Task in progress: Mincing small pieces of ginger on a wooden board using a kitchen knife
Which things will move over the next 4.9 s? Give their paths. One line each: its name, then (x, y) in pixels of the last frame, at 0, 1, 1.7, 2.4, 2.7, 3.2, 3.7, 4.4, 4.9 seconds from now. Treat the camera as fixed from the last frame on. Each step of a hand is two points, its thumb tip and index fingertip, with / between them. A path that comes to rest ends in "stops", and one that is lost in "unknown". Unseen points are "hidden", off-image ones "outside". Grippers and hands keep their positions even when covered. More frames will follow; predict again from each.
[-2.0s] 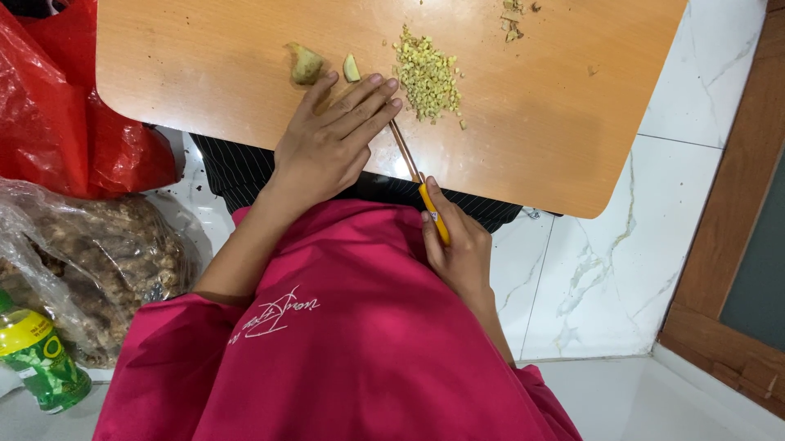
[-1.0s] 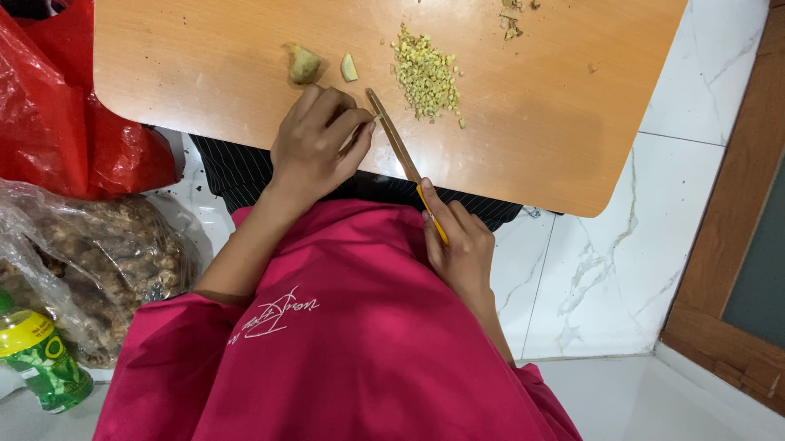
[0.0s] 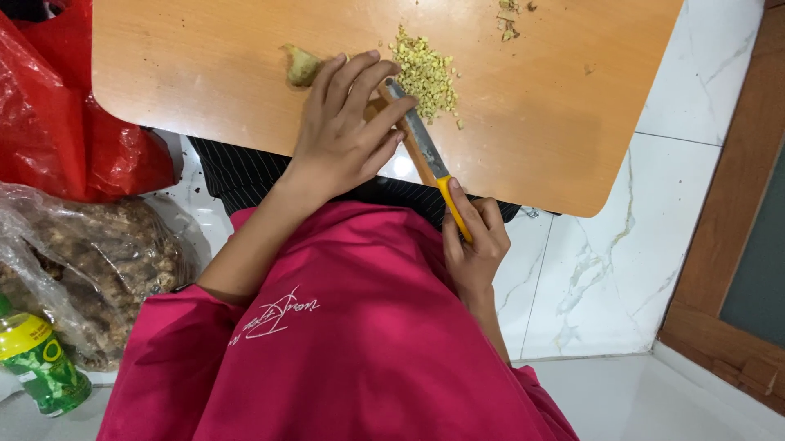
kitchen knife with yellow handle: (432, 157) (403, 146) (396, 141) (395, 143) (394, 143) (392, 139) (391, 140) (404, 136) (397, 149)
small sliced strip of ginger: (375, 119) (380, 124) (372, 118) (350, 139) stops
left hand: (401, 127)/(409, 96) (378, 121)/(378, 123) (370, 118)/(369, 113) (372, 118)/(371, 116) (372, 119)/(370, 116) (374, 120)/(374, 117) (374, 118)/(367, 119) stops
right hand: (451, 211)/(456, 182) (419, 200)/(423, 169) (410, 197)/(420, 167) (408, 199)/(420, 169) (409, 198)/(418, 169) (407, 194)/(416, 165) (410, 197)/(415, 167) (419, 194)/(428, 165) (411, 202)/(422, 173)

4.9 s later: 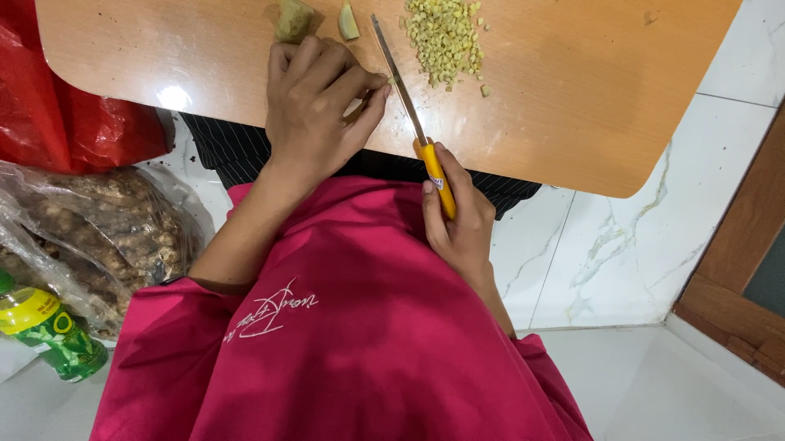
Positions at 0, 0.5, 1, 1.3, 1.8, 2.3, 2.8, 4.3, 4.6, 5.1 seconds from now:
kitchen knife with yellow handle: (413, 116) (400, 98) (410, 130) (409, 128) (421, 133) (414, 131) (409, 121) (410, 123) (417, 118) (407, 115)
right hand: (429, 180)/(443, 147) (419, 166)/(428, 139) (428, 194)/(438, 159) (430, 187)/(434, 151) (435, 195)/(444, 165) (429, 193)/(440, 163) (426, 185)/(436, 154) (427, 187)/(437, 154) (429, 184)/(444, 151) (419, 183)/(435, 149)

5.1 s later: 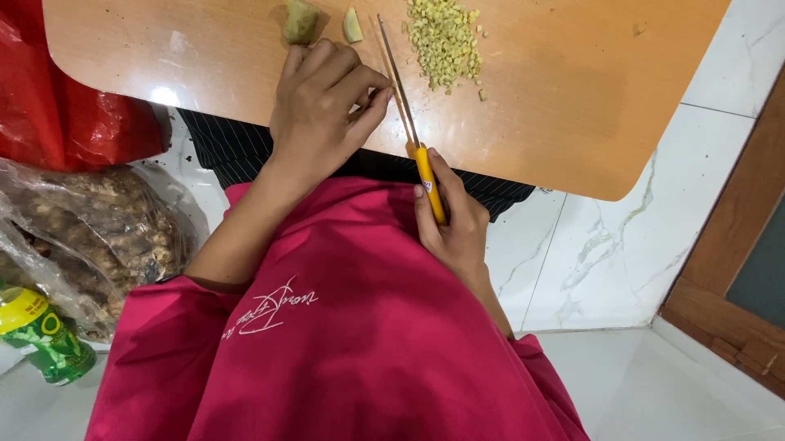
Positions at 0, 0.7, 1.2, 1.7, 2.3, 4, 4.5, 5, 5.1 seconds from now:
kitchen knife with yellow handle: (410, 119) (406, 105) (409, 110) (417, 117) (415, 116) (428, 108) stops
right hand: (420, 184)/(436, 151) (417, 177)/(430, 140) (419, 179)/(432, 142) (424, 185)/(442, 147) (422, 181)/(430, 141) (484, 224)/(515, 184) unknown

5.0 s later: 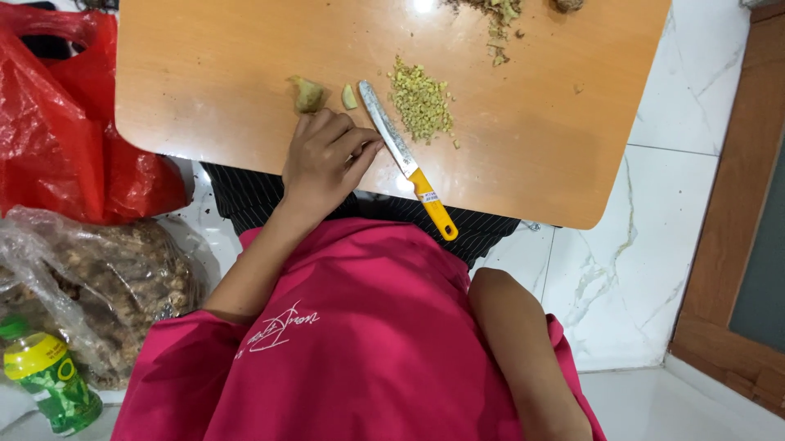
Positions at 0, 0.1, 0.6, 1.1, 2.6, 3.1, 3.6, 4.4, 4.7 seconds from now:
kitchen knife with yellow handle: (406, 163) (406, 163) (407, 162) (409, 165) (394, 160) (398, 167) (400, 166) (392, 156) (393, 156)

